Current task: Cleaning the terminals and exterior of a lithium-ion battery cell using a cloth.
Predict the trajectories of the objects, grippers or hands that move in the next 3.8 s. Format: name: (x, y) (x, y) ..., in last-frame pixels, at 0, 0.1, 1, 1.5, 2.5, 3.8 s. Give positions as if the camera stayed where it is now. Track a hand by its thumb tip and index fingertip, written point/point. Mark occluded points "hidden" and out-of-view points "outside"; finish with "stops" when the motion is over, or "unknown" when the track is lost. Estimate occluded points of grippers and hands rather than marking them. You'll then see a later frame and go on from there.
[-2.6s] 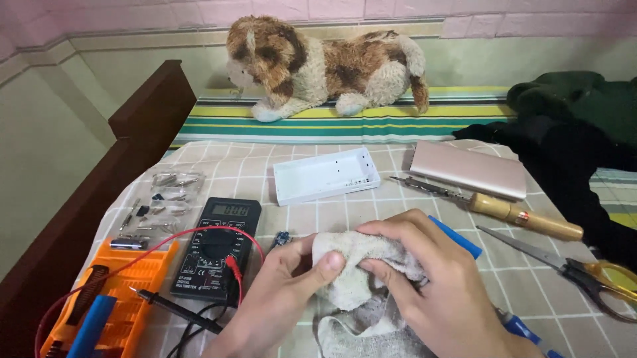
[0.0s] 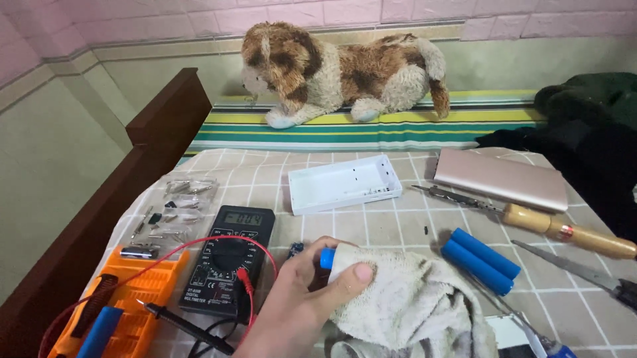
blue lithium-ion battery cell: (327, 259) (327, 258) (342, 258) (347, 267) (332, 297) (333, 256)
off-white cleaning cloth: (408, 303) (408, 306) (374, 301) (379, 308) (375, 316) (417, 295)
left hand: (368, 263)/(336, 272) (368, 265)/(343, 279) (345, 265)/(364, 240) (345, 260)/(366, 257) (361, 283)/(359, 294) (326, 258)/(353, 243)

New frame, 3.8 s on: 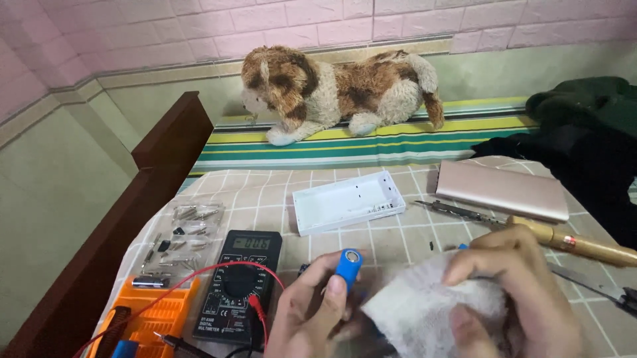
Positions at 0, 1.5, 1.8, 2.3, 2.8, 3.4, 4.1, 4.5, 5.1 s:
blue lithium-ion battery cell: (346, 272) (340, 295) (355, 296) (352, 281) (359, 280) (367, 297) (364, 298) (362, 298) (376, 305)
off-white cleaning cloth: (433, 308) (395, 317) (394, 319) (388, 330) (390, 330) (395, 329) (387, 337) (392, 333) (390, 338)
left hand: (340, 275)/(365, 259) (362, 288)/(356, 293) (376, 310)/(358, 286) (349, 278)/(352, 264) (359, 289)/(359, 250) (362, 294)/(365, 291) (377, 301)/(373, 328) (389, 309)/(377, 297) (388, 323)/(391, 291)
right hand: (449, 303)/(444, 283) (395, 324)/(391, 273) (392, 321)/(378, 275) (375, 343)/(360, 285) (382, 312)/(366, 318) (398, 311)/(381, 281) (379, 340)/(357, 292) (392, 327)/(365, 279) (388, 320)/(381, 290)

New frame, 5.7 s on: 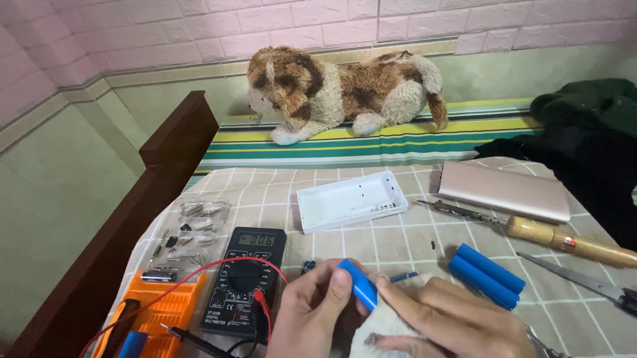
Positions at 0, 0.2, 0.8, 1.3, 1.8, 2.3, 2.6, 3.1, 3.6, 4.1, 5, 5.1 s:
blue lithium-ion battery cell: (359, 284) (359, 277) (371, 292) (372, 288) (392, 297) (382, 285) (388, 308) (360, 284) (379, 305) (371, 293) (358, 278) (358, 276)
off-white cleaning cloth: (391, 326) (389, 326) (414, 310) (392, 310) (392, 316) (400, 315) (396, 286) (389, 309) (401, 317) (396, 317) (394, 327) (393, 324)
left hand: (348, 269)/(362, 288) (377, 302)/(387, 283) (377, 300)/(388, 300) (369, 284)/(374, 276) (386, 302)/(378, 284) (358, 278)/(363, 271) (398, 316)/(394, 297) (379, 295)/(372, 274) (406, 328)/(392, 277) (394, 313)/(387, 278) (377, 304)/(379, 278) (377, 298)/(381, 273)
right hand: (382, 347)/(376, 281) (390, 337)/(373, 289) (431, 278)/(422, 237) (385, 316)/(379, 269) (386, 317)/(382, 287) (389, 310)/(398, 262) (385, 331)/(371, 276) (400, 326)/(381, 265) (415, 320)/(383, 280) (389, 317)/(383, 276) (414, 342)/(388, 280) (412, 323)/(387, 280)

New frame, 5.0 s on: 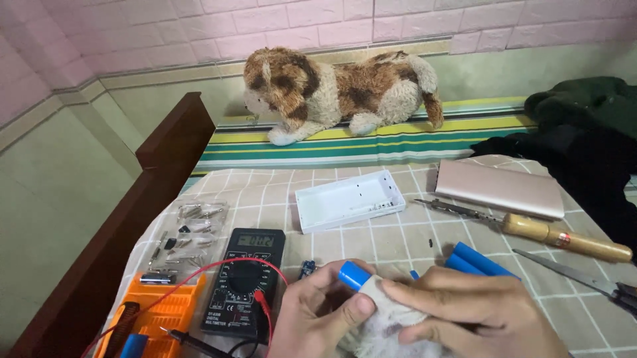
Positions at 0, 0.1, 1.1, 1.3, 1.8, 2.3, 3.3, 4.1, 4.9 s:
blue lithium-ion battery cell: (355, 276) (355, 274) (370, 285) (362, 275) (371, 287) (368, 281) (360, 284) (368, 286) (364, 283)
off-white cleaning cloth: (391, 323) (391, 320) (391, 323) (389, 319) (389, 337) (389, 336) (389, 349) (401, 339) (397, 338)
left hand: (374, 301)/(376, 276) (374, 296)/(377, 270) (379, 290)/(387, 273) (369, 283)/(381, 266) (386, 297)/(376, 296) (355, 271)/(361, 288) (355, 269)/(372, 299) (377, 288)/(374, 282) (380, 295)/(378, 272)
right hand: (411, 338)/(385, 278) (409, 320)/(384, 278) (406, 307)/(379, 266) (389, 306)/(385, 266) (398, 306)/(378, 273) (397, 313)/(376, 261) (407, 312)/(377, 291) (408, 313)/(411, 265) (390, 307)/(385, 266)

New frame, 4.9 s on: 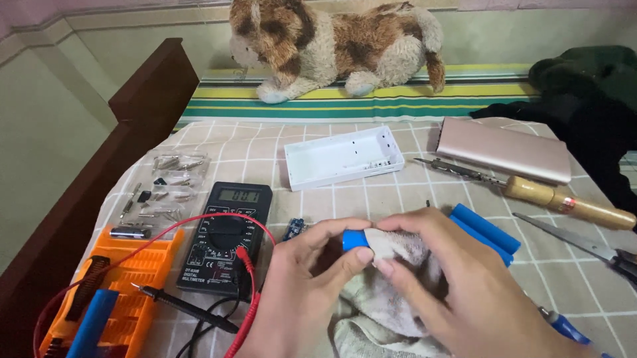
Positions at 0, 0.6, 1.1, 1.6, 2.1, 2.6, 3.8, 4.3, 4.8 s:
blue lithium-ion battery cell: (355, 241) (361, 243) (358, 234) (364, 245) (370, 251) (363, 251) (356, 243) (357, 246) (329, 216)
off-white cleaning cloth: (388, 296) (382, 302) (389, 291) (386, 301) (377, 302) (377, 294) (379, 298) (379, 294) (385, 276)
left hand: (372, 253)/(371, 230) (374, 250)/(367, 260) (359, 241)/(370, 225) (374, 260)/(382, 231) (384, 265)/(392, 240) (360, 242)/(385, 247) (373, 256)/(393, 244) (361, 242)/(387, 249) (321, 223)/(350, 234)
right hand: (383, 266)/(380, 223) (389, 265)/(394, 266) (403, 251)/(392, 211) (390, 269)/(379, 228) (380, 279)/(387, 265) (371, 313)/(372, 280) (374, 294)/(355, 234) (389, 286)/(376, 262) (385, 269)/(394, 270)

